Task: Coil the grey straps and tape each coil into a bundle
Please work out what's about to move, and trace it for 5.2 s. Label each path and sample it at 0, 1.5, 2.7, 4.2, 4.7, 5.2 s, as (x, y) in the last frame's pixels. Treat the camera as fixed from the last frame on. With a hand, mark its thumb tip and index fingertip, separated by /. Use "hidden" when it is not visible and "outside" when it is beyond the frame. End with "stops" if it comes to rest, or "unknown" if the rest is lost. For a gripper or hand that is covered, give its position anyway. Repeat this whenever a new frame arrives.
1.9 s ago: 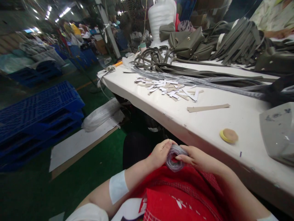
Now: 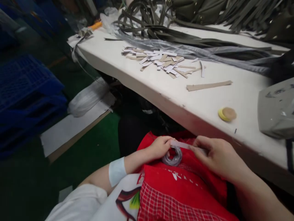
grey strap in clear plastic sleeve: (172, 156) (177, 167) (176, 160) (183, 132) stops
small white paper strip: (182, 145) (185, 153) (180, 156) (184, 135) (186, 137) (186, 135)
left hand: (175, 140)/(178, 145) (184, 153)/(184, 160) (181, 158)/(179, 150) (185, 130)/(182, 128) (183, 133)/(185, 128) (181, 130)/(183, 130)
right hand: (192, 148)/(197, 153) (176, 146)/(175, 148) (179, 149)/(181, 152) outside (197, 139)/(193, 145) (184, 136)/(185, 145)

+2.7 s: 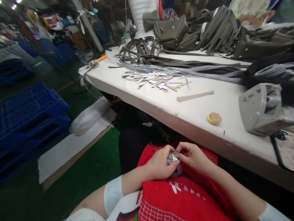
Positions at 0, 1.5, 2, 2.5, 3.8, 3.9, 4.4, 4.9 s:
grey strap in clear plastic sleeve: (174, 165) (177, 137) (178, 139) (178, 137) (232, 113) (273, 85) outside hidden
small white paper strip: (175, 158) (174, 140) (177, 140) (177, 139) hidden hidden hidden hidden
black bag of coiled straps: (271, 74) (271, 74) (271, 74) (271, 74) (271, 74) (271, 74) (271, 74) outside
left hand: (178, 162)/(176, 155) (177, 135)/(176, 135) (176, 138)/(178, 133) (174, 135)/(176, 135) (185, 123)/(187, 116) (179, 110)/(179, 102) (170, 91)/(165, 88) (171, 91)/(166, 91)
right hand: (175, 154)/(178, 157) (279, 133)/(275, 138) (186, 140)/(185, 147) (177, 140)/(180, 150) (224, 122)/(222, 117) (262, 98)/(268, 96) outside outside

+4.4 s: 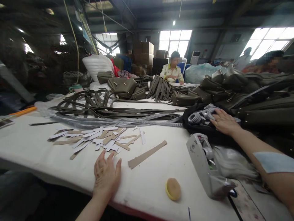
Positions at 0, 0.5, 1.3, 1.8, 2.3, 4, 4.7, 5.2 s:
black bag of coiled straps: (207, 124) (213, 125) (212, 125) (221, 126) (208, 125) (190, 130) stops
left hand: (118, 160)/(113, 154) (119, 160)/(116, 157) (119, 162)/(115, 158) stops
right hand: (211, 121)/(211, 118) (237, 131)/(238, 134) (239, 138)/(237, 141) (263, 126)/(262, 123) (202, 127)/(202, 126) (153, 160)/(160, 162) outside outside

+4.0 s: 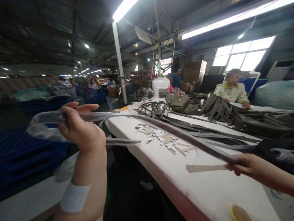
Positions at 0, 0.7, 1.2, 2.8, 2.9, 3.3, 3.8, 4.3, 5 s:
grey strap in clear plastic sleeve: (133, 118) outside outside outside outside (178, 207) outside (159, 219) (162, 220)
left hand: (69, 108)/(78, 106) (148, 220)/outside outside outside outside outside outside (154, 207)/(171, 219) (156, 191)/outside
right hand: (225, 166)/(231, 172) (157, 198)/(154, 195) (177, 212)/(174, 207) outside outside outside unknown

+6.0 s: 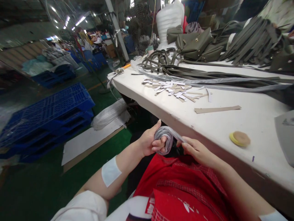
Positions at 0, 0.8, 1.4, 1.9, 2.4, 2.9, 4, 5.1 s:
grey strap in clear plastic sleeve: (164, 140) (186, 140) (181, 182) (180, 186) hidden hidden (178, 176) (179, 173)
small white and tan paper strip: (209, 95) (209, 95) (209, 95) (209, 95) (208, 93) (208, 89) (197, 121) (198, 122)
left hand: (160, 120)/(166, 140) (192, 154)/(203, 142) (184, 162)/(191, 154) (181, 172)/(181, 179) unknown
right hand: (180, 144)/(180, 152) (191, 137)/(188, 142) (185, 177)/(184, 176) (176, 184)/(175, 184) (206, 101)/(204, 104) (212, 92)/(211, 96) (202, 126)/(201, 126) (202, 123)/(201, 127)

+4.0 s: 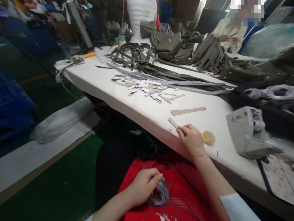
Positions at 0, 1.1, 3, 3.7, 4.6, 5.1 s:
grey strap in clear plastic sleeve: (159, 194) (160, 191) (162, 183) (160, 194) hidden hidden
left hand: (163, 175)/(163, 183) (164, 172)/(165, 182) (165, 177)/(163, 183) (164, 176)/(164, 183) (105, 48)/(113, 55) (140, 121)/(142, 118)

